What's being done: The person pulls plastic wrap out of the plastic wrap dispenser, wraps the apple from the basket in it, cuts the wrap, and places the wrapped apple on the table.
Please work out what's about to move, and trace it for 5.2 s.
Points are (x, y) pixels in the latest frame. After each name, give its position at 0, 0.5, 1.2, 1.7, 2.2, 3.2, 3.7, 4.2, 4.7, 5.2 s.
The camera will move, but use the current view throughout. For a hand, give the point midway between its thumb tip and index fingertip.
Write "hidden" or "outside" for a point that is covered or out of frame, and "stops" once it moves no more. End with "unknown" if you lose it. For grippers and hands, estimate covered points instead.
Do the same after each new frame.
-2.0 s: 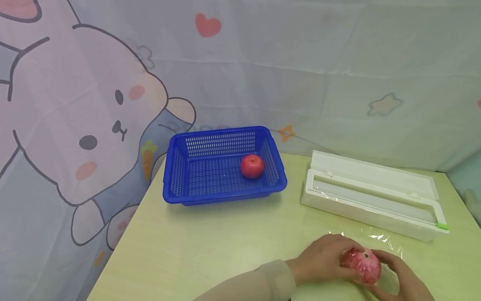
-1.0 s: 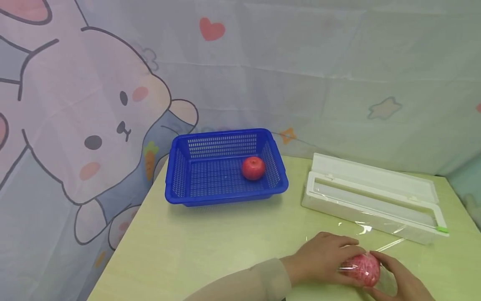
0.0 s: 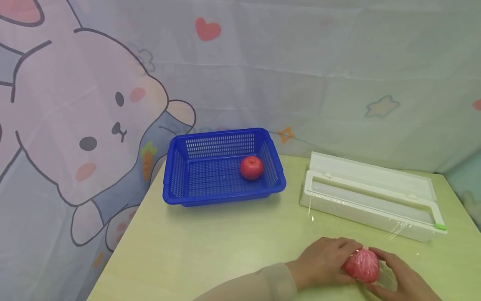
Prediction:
pinkish-red streaked apple: (362, 265) (359, 260) (359, 253) (362, 250) (362, 245) (363, 240) (365, 235) (366, 232) (366, 231) (368, 228)
clear plastic wrap sheet: (367, 237) (365, 236) (366, 232) (367, 230) (368, 227) (373, 228) (372, 227) (371, 225) stops
left hand: (356, 256) (354, 251) (354, 244) (357, 246) (355, 239) (359, 233) (359, 228) (361, 225) (360, 221) (363, 221)
right hand: (363, 258) (364, 256) (361, 248) (361, 240) (362, 233) (369, 233) (370, 238) (367, 230) (366, 226) (364, 223)

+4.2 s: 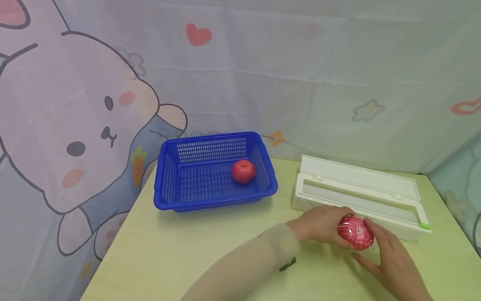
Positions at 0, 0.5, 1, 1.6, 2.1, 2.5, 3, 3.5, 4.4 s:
pinkish-red streaked apple: (356, 232) (356, 231) (358, 229) (365, 224) (364, 222) (363, 222) (362, 221) (366, 215) (384, 173)
clear plastic wrap sheet: (360, 226) (359, 226) (360, 223) (365, 219) (364, 218) (364, 218) (363, 217) (366, 212) (380, 180)
left hand: (351, 225) (350, 222) (353, 222) (353, 220) (353, 213) (351, 214) (350, 213) (353, 208) (368, 173)
right hand: (357, 231) (355, 226) (354, 224) (359, 221) (360, 219) (360, 218) (363, 218) (366, 211) (384, 175)

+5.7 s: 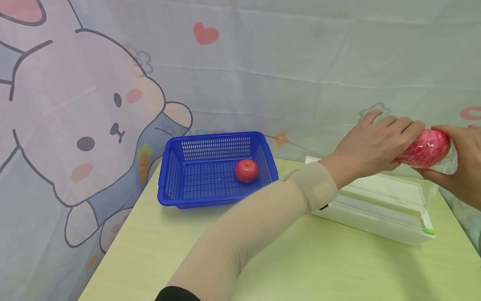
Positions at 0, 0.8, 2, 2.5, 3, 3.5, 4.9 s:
pinkish-red streaked apple: (426, 148) (442, 168) (399, 287) (371, 287) (359, 273) (356, 266) (353, 241)
clear plastic wrap sheet: (412, 165) (426, 176) (385, 260) (369, 254) (364, 247) (361, 245) (358, 238)
left hand: (404, 144) (418, 152) (380, 265) (357, 276) (350, 268) (350, 259) (350, 235)
right hand: (422, 148) (433, 162) (390, 277) (367, 278) (361, 271) (362, 263) (358, 240)

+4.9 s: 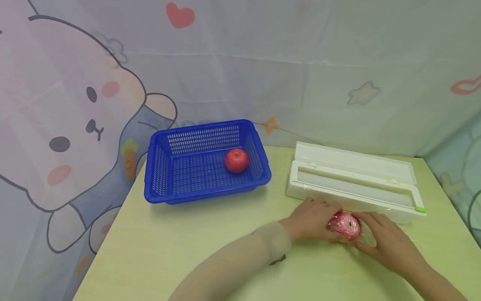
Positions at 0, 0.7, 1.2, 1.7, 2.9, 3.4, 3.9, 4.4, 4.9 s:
left hand: (342, 219) (346, 215) (345, 215) (367, 203) (415, 207) (413, 207) (409, 205) (406, 203) (397, 202)
right hand: (350, 223) (349, 219) (365, 220) (409, 207) (410, 205) (408, 206) stops

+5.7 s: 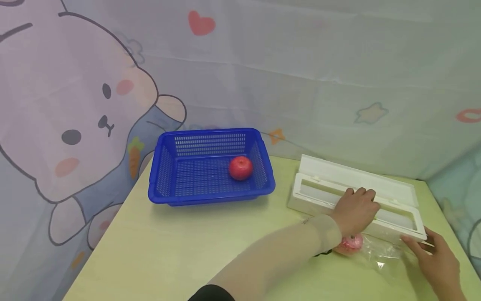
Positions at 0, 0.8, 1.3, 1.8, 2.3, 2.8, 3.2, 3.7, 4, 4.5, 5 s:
green sliding cutter of the wrap dispenser: hidden (343, 207) (328, 203) (321, 201) (312, 197) (304, 196) hidden hidden hidden hidden hidden
left hand: (366, 209) (339, 200) (327, 197) (320, 195) (312, 191) (302, 188) (300, 188) (307, 193) (316, 197) (317, 199) (316, 202)
right hand: (407, 225) (408, 225) (407, 225) (405, 224) (405, 224) (404, 223) (402, 223) (403, 225) (404, 227) (407, 234) (399, 236)

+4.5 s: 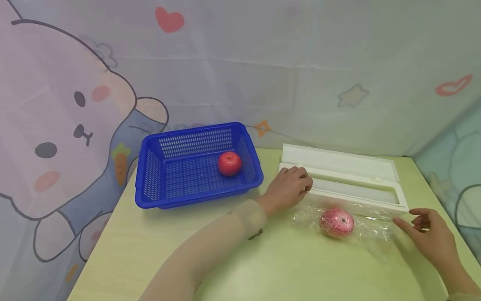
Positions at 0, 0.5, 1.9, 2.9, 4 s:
left hand: (308, 187) (307, 190) (325, 207) (325, 208) (329, 207)
right hand: (396, 211) (388, 214) (390, 219) (342, 210) (342, 214)

